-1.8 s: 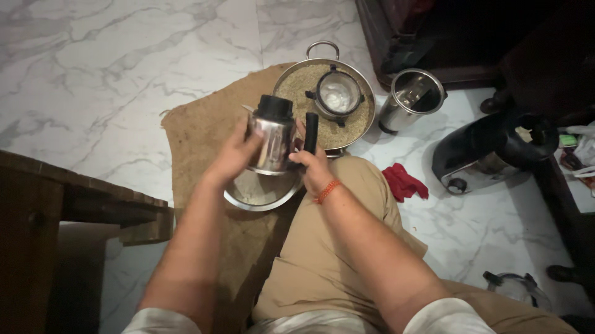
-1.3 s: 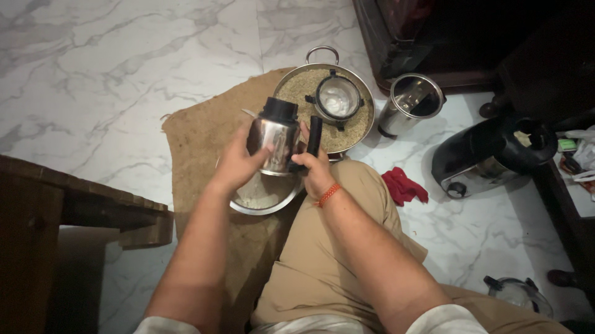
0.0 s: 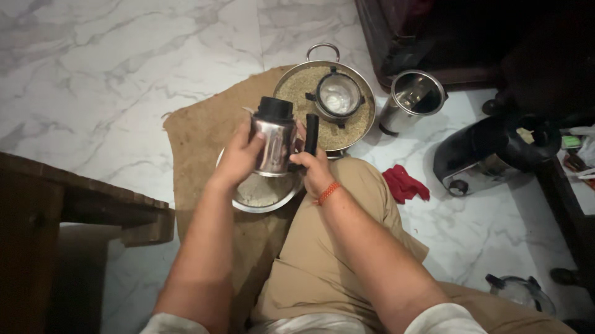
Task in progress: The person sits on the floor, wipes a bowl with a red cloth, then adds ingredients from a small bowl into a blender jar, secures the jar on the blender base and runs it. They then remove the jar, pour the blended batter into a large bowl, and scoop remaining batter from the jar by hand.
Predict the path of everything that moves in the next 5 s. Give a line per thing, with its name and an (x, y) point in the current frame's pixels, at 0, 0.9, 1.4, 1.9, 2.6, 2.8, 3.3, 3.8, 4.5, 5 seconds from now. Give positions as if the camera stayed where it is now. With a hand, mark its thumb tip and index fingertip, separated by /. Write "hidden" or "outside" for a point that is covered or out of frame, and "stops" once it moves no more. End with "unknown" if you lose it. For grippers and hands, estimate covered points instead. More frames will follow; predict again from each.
steel blender jar with black handle: (273, 138) (276, 136) (278, 136) (271, 135) (260, 136) (261, 141) (258, 143) (256, 145) (257, 143) (260, 138)
left hand: (255, 131)/(247, 118) (264, 141)/(230, 115) (271, 145)/(248, 125) (247, 123)/(213, 113) (270, 156)/(232, 112) (271, 163)/(235, 115) (266, 163)/(228, 123) (197, 134)/(162, 120) (215, 136)/(206, 122) (203, 125)/(188, 124)
right hand: (295, 158)/(297, 124) (298, 157)/(299, 123) (298, 157)/(299, 123) (297, 156)/(298, 122) (281, 158)/(287, 124) (283, 166)/(285, 131) (281, 162)/(280, 135) (282, 163)/(283, 133) (282, 161)/(284, 131) (283, 156)/(287, 130)

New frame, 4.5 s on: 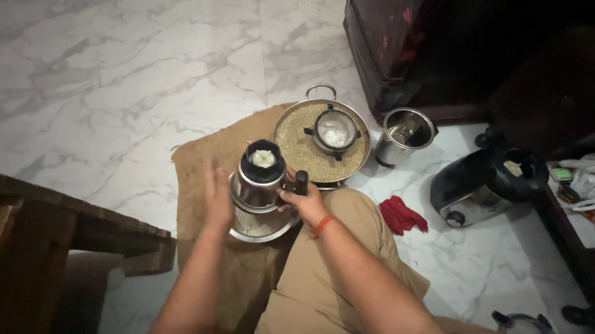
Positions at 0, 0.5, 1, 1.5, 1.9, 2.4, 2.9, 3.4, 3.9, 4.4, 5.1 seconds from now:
steel blender jar with black handle: (259, 176) (262, 172) (259, 174) (261, 175) (266, 172) (264, 174) (257, 175) (252, 180) (254, 181) (251, 183) (247, 176)
left hand: (221, 170)/(212, 157) (210, 160)/(195, 159) (215, 171)/(188, 164) (245, 177)/(212, 157) (256, 170)/(234, 150) (241, 163)/(243, 156) (164, 147)/(147, 135) (213, 160)/(218, 147) (237, 178)/(232, 160) (157, 158)/(134, 148) (242, 172)/(240, 167)
right hand: (282, 193)/(285, 166) (283, 189)/(287, 164) (283, 189)/(288, 165) (282, 190)/(285, 167) (282, 188)/(286, 165) (282, 188)/(287, 167) (280, 189)/(285, 164) (275, 192)/(277, 171) (274, 191)/(276, 168) (275, 196)/(276, 170) (292, 181)/(280, 173)

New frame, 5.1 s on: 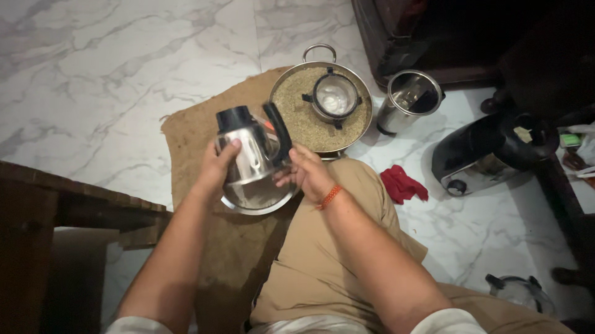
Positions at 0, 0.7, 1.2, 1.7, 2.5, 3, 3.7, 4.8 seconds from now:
steel blender jar with black handle: (244, 147) (228, 151) (227, 152) (226, 148) (242, 154) (250, 164) (251, 166) (239, 159)
left hand: (237, 142)/(236, 137) (187, 142)/(228, 134) (184, 145)/(226, 136) (184, 148)/(227, 136) (202, 150)/(234, 142) (208, 156)/(244, 150) (209, 160)/(246, 155) (202, 157)/(236, 151)
right hand: (292, 151)/(279, 143) (290, 154)/(280, 147) (289, 155)/(279, 147) (286, 155)/(277, 148) (247, 174)/(228, 163) (239, 168)/(236, 162) (241, 168)/(241, 166) (245, 166)/(234, 149)

